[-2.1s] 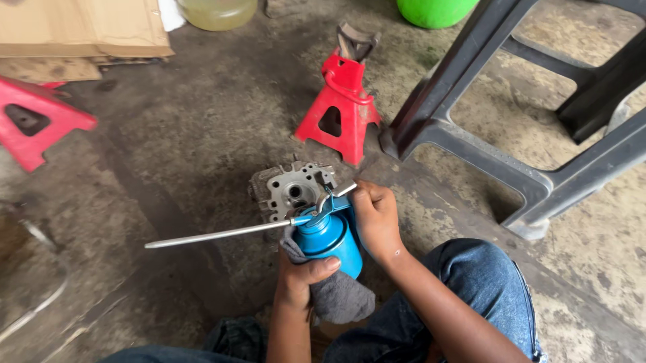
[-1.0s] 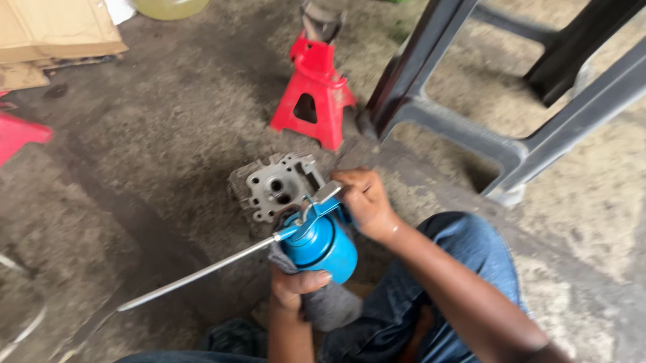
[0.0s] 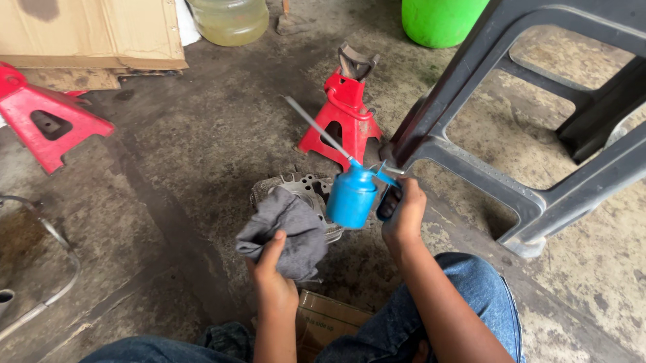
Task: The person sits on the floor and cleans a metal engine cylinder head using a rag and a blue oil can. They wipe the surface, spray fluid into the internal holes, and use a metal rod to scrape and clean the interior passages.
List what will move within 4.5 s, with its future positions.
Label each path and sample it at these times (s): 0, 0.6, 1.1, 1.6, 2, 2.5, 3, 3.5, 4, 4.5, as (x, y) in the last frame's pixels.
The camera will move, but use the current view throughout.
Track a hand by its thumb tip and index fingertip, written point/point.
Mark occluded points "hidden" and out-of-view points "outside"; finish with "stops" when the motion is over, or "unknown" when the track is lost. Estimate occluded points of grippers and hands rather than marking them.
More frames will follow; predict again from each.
blue oil can with long spout: (352, 199) (383, 212) (406, 208) (398, 218) (392, 218) (382, 219) stops
grey rag: (285, 234) (261, 234) (219, 245) (191, 273) (210, 267) (217, 271) (225, 276) stops
metal engine cylinder head: (303, 202) (303, 202) (303, 202) (303, 202) (303, 202) (292, 209) (287, 212) (286, 215) (294, 210) (294, 206)
flat metal scraper blade: hidden (357, 223) (357, 223) (357, 223) (357, 223) (348, 230) (339, 236) (331, 242) (333, 247) (338, 261)
left hand: (278, 235)/(264, 221) (257, 236)/(247, 224) (218, 230)/(213, 227) (189, 265)/(183, 255) (205, 283)/(198, 274) (289, 246)/(276, 167) (302, 250)/(265, 182) (301, 242)/(257, 180) (267, 194)/(251, 181) (267, 189)/(243, 171)
right hand: (405, 178)/(400, 190) (424, 195)/(411, 213) (442, 206)/(430, 214) (427, 221)/(441, 213) (378, 205)/(379, 192) (361, 224)/(351, 206) (345, 230)/(340, 210) (348, 238)/(344, 228) (349, 247)/(342, 235) (346, 253)/(339, 253)

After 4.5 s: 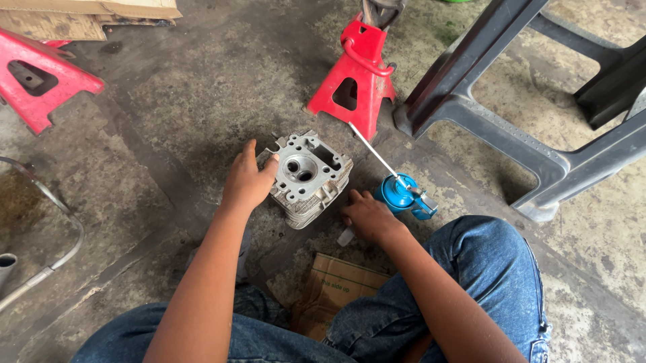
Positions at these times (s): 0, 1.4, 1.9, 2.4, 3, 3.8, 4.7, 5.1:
metal engine cylinder head: (306, 175) (306, 176) (305, 175) (276, 179) (283, 187) stops
flat metal scraper blade: (349, 233) (359, 230) (366, 191) (369, 174) (347, 156) (335, 162) (352, 175) (358, 180)
left hand: (276, 157)/(249, 138) (275, 159)/(247, 139) (276, 155)/(244, 145) (240, 161)/(219, 150) (256, 155)/(244, 166) stops
right hand: (356, 225)/(348, 224) (366, 237)/(363, 222) (372, 199)/(367, 192) (366, 177)/(368, 177) (347, 162)/(351, 161) (332, 166)/(347, 171) (340, 168)/(352, 183) (359, 154)/(356, 172)

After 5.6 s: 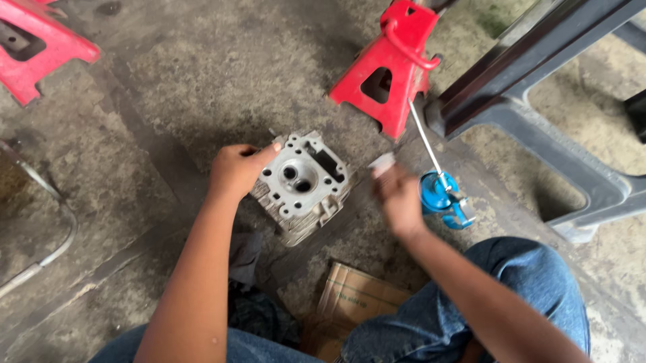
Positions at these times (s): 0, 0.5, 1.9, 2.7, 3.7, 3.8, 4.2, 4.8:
flat metal scraper blade: (385, 169) (402, 193) (365, 168) (368, 164) (370, 172) (361, 183) (366, 177) (357, 181)
right hand: (381, 165)/(378, 183) (412, 156)/(398, 174) (356, 177)/(369, 179) (366, 165)/(368, 175) (367, 178)/(370, 188) (366, 178)/(367, 189) (363, 181)/(365, 187) (355, 178)/(360, 182)

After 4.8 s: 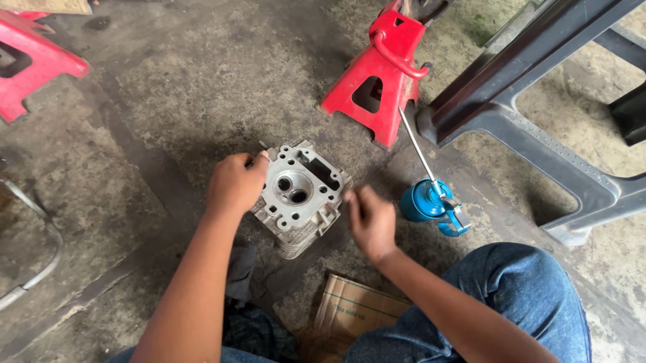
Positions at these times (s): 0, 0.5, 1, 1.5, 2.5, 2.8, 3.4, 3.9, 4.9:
flat metal scraper blade: (348, 194) (350, 185) (351, 183) (354, 181) hidden hidden (351, 213) (355, 207) (356, 205)
right hand: (347, 192)/(351, 195) (351, 183)/(357, 191) (352, 185)/(359, 191) (350, 183)/(360, 191) (352, 179)/(359, 186) (371, 165)/(374, 175) (350, 221)/(348, 215) (351, 214)/(349, 211) (353, 213)/(352, 209)

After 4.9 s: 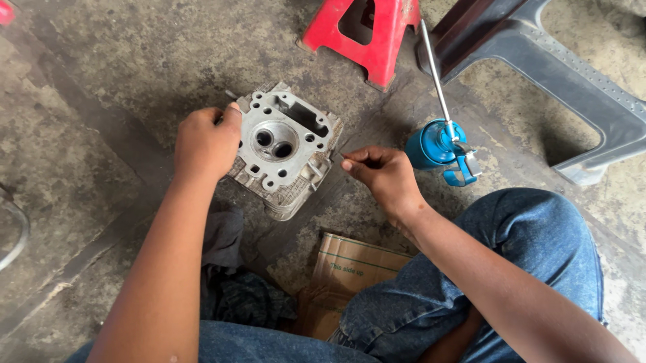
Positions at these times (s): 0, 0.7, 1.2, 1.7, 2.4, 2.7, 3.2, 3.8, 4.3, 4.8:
metal engine cylinder head: (282, 149) (283, 151) (283, 150) (282, 151) (277, 155) (275, 155) (282, 153) (270, 158) (283, 152) (286, 146)
flat metal scraper blade: (348, 158) (343, 163) (389, 157) (391, 163) (381, 170) (381, 167) (377, 163) (369, 167) (336, 206) (340, 202)
left hand: (234, 106)/(231, 126) (234, 107)/(230, 126) (236, 106)/(233, 126) (240, 107)/(233, 128) (244, 117)/(187, 125) (225, 121)/(212, 146) (234, 107)/(246, 159) (273, 227)/(230, 122) (271, 202)/(265, 116) (287, 202)/(264, 118)
right hand: (345, 168)/(344, 163) (342, 169)/(342, 162) (341, 159)/(345, 150) (346, 160)/(350, 157) (358, 171)/(367, 164) (359, 167)/(366, 161) (354, 165)/(359, 149) (323, 184)/(316, 172) (296, 200)/(304, 189) (303, 190)/(314, 180)

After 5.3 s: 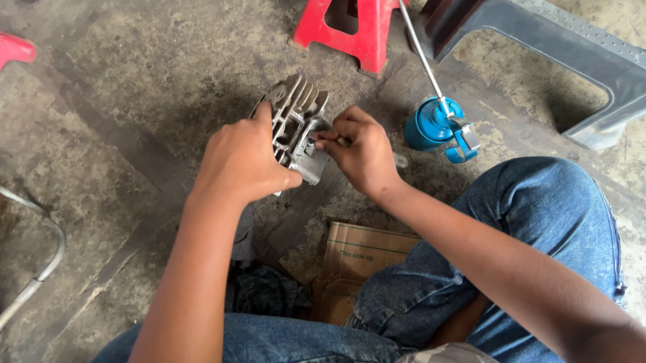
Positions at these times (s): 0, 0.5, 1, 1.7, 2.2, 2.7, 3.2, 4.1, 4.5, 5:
metal engine cylinder head: (295, 131) (291, 135) (286, 132) (282, 127) (282, 128) (285, 121) (283, 121) (283, 123) (279, 118) (276, 125)
flat metal scraper blade: (358, 149) (356, 151) (345, 157) (339, 165) (336, 142) (343, 128) (344, 127) (338, 120) (342, 125) (322, 114)
left hand: (292, 182)/(261, 122) (287, 180)/(256, 116) (282, 175)/(257, 123) (281, 174)/(251, 111) (281, 174)/(255, 119) (280, 168)/(253, 120) (281, 168)/(253, 123) (282, 166)/(251, 125) (277, 160)/(249, 120) (269, 159)/(245, 112)
right hand: (317, 152)/(321, 145) (316, 144)/(326, 140) (309, 150)/(313, 142) (304, 161)/(306, 153) (311, 153)/(310, 149) (315, 136)/(315, 132) (309, 133)/(321, 126) (313, 121)/(326, 117) (325, 136)/(321, 126) (312, 126)/(308, 120)

